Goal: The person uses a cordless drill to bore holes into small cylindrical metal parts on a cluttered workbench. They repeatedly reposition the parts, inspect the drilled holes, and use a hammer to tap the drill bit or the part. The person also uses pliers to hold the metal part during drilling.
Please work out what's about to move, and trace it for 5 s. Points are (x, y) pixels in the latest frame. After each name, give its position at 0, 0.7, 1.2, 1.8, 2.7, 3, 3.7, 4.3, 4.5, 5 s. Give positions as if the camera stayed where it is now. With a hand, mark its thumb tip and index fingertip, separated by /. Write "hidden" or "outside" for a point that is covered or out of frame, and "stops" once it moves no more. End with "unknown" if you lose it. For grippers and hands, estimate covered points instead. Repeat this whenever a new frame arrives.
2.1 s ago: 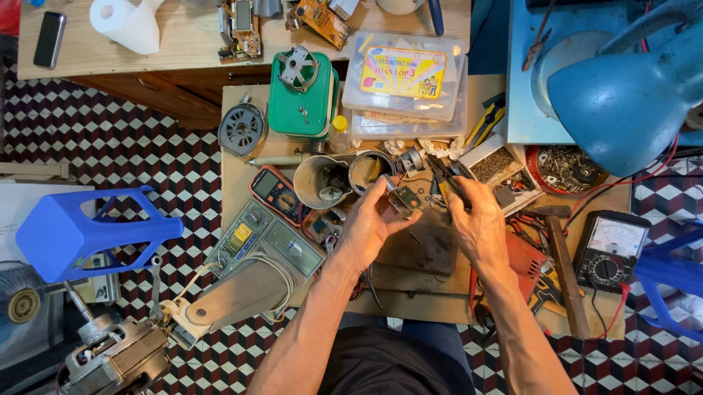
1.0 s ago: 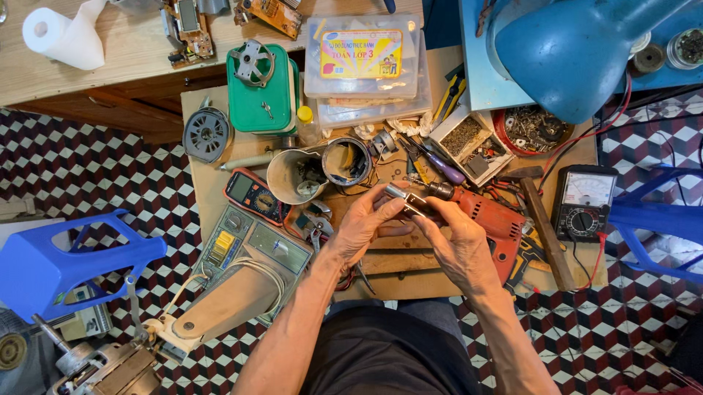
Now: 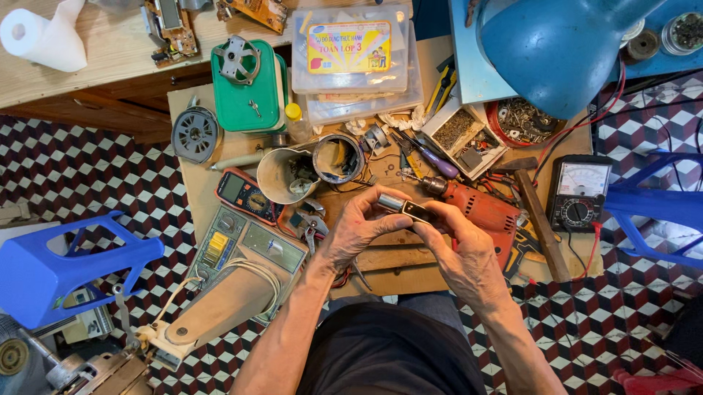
small metal bracket with cylindrical sleeve: (404, 207) (422, 222) (426, 221) (403, 235) (405, 270) (397, 257) (385, 231) (397, 229) (398, 231) (389, 232)
left hand: (405, 222)/(407, 202) (417, 234)/(424, 211) (419, 228)/(423, 212) (388, 237)/(394, 225) (412, 280)/(406, 260) (382, 260)/(392, 255) (328, 208)/(377, 225) (357, 190)/(392, 226) (362, 191)/(393, 227) (332, 201)/(369, 221)
right hand: (421, 230)/(424, 206) (434, 236)/(438, 205) (432, 235)/(442, 210) (403, 249)/(412, 234) (427, 279)/(419, 256) (413, 258)/(423, 253) (394, 247)/(413, 245) (395, 244)/(420, 249) (396, 244)/(419, 251) (403, 252)/(408, 228)

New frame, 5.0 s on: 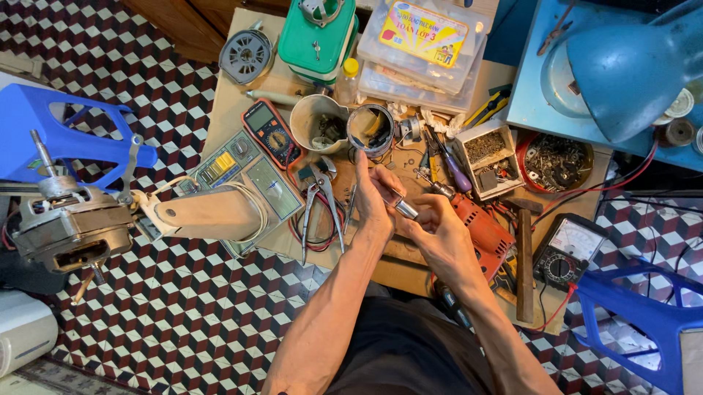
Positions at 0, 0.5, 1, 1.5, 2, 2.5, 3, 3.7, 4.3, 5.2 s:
small metal bracket with cylindrical sleeve: (397, 201) (414, 203) (412, 201) (407, 173) (403, 179) (408, 172) (387, 181) (375, 226) (348, 190) (397, 194)
left hand: (358, 152)/(383, 184) (417, 218)/(417, 193) (412, 214)/(417, 174) (391, 151)/(412, 145) (394, 157)/(402, 155) (418, 191)/(401, 162) (398, 193)/(373, 164) (365, 233)/(365, 211) (357, 196)/(353, 184) (400, 197)/(401, 181)
right hand: (403, 221)/(415, 205) (433, 219)/(435, 194) (429, 219)/(431, 203) (413, 197)/(412, 183) (410, 202)/(404, 185) (403, 207)/(398, 189) (386, 220)/(384, 202) (382, 232)/(391, 222) (393, 200)/(400, 194) (486, 239)/(480, 239)

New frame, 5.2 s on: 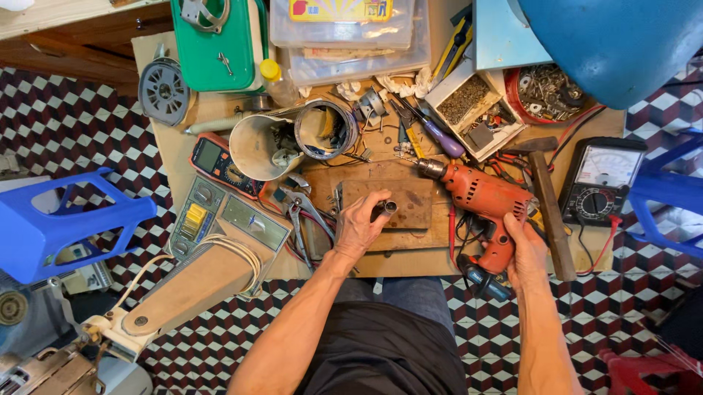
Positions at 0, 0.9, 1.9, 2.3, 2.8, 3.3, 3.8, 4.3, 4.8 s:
orange-red electric drill: (489, 197) (571, 281) (504, 241) (503, 239) (513, 239) (516, 231) (507, 223) (497, 215) (492, 211)
left hand: (390, 210)/(385, 193) (401, 199)/(386, 191) (384, 209)/(372, 199) (400, 217)/(384, 195) (398, 216)/(383, 197) (394, 209)/(386, 194) (394, 205)/(385, 193) (390, 205)/(387, 190) (396, 203)/(388, 190)
right hand: (504, 219)/(498, 215) (609, 326)/(610, 280) (510, 272)/(528, 235) (506, 267)/(525, 232) (520, 269)/(535, 234) (524, 261)/(535, 229) (509, 250)/(529, 209) (503, 247)/(516, 198) (492, 242)/(513, 194)

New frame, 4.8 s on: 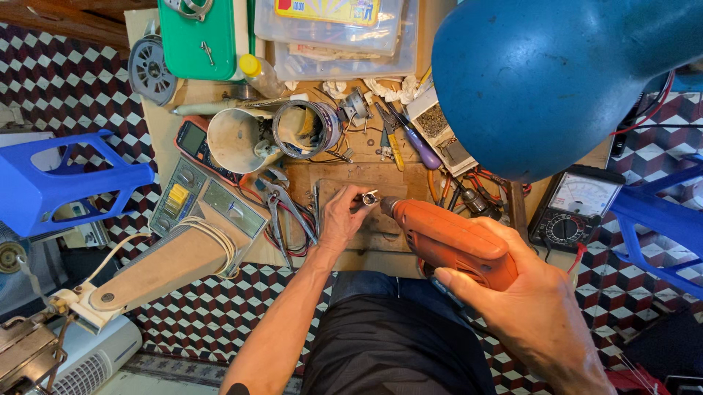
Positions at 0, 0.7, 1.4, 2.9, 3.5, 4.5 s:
small metal bracket with cylindrical sleeve: (367, 200) (368, 198) (369, 198) (390, 205) stops
orange-red electric drill: (453, 239) (441, 227) (433, 226) (431, 222) (427, 229) (422, 231)
left hand: (373, 204)/(366, 190) (371, 204)/(367, 188) (369, 207)/(369, 188) (384, 216)/(391, 200) (386, 214)/(389, 200) (384, 208)/(391, 201)
right hand: (442, 275)/(478, 222) (430, 255)/(460, 207) (420, 253)/(455, 199) (420, 244)/(449, 204) (415, 253)/(442, 209) (411, 258)/(436, 209)

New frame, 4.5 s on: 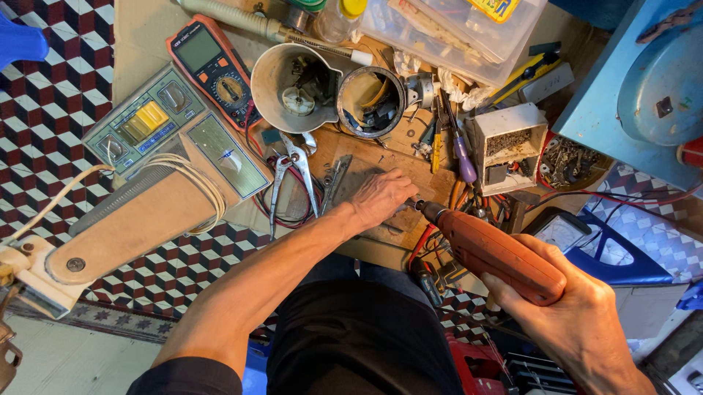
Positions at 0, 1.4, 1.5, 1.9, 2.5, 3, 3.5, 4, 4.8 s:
small metal bracket with cylindrical sleeve: (409, 202) (409, 199) (408, 199) (411, 199) (503, 297) hidden hidden hidden hidden
orange-red electric drill: (500, 257) (529, 294) (528, 295) (536, 308) (559, 367) outside outside outside outside
left hand: (398, 201)/(411, 197) (394, 205)/(413, 188) (393, 205)/(412, 187) (395, 206)/(413, 182) (466, 312)/(436, 233) (479, 338)/(493, 284) outside outside outside
right hand: (488, 281)/(516, 238) (537, 313)/(541, 288) (539, 317)/(542, 292) (554, 333)/(544, 303) (577, 392)/(560, 340) outside/(531, 383) outside outside outside/(466, 331)

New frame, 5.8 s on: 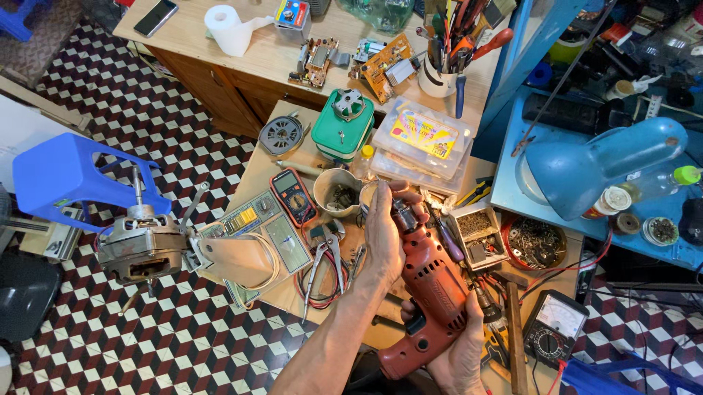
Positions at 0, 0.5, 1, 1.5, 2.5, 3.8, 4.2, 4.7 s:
orange-red electric drill: (434, 280) (426, 275) (425, 276) (429, 277) (423, 280) (501, 281) (417, 289) (408, 318)
left hand: (379, 186)/(402, 188) (372, 186)/(391, 190) (373, 186)/(390, 192) (408, 195)/(418, 204) (422, 204)/(410, 217) (412, 222)/(358, 175) (395, 239)/(411, 240) (388, 264)/(403, 269)
right hand: (475, 295)/(430, 280) (469, 291)/(429, 276) (464, 287)/(427, 273) (466, 290)/(431, 270) (462, 287)/(418, 275) (531, 293)/(498, 270) (449, 302)/(419, 287) (515, 316)/(527, 316)

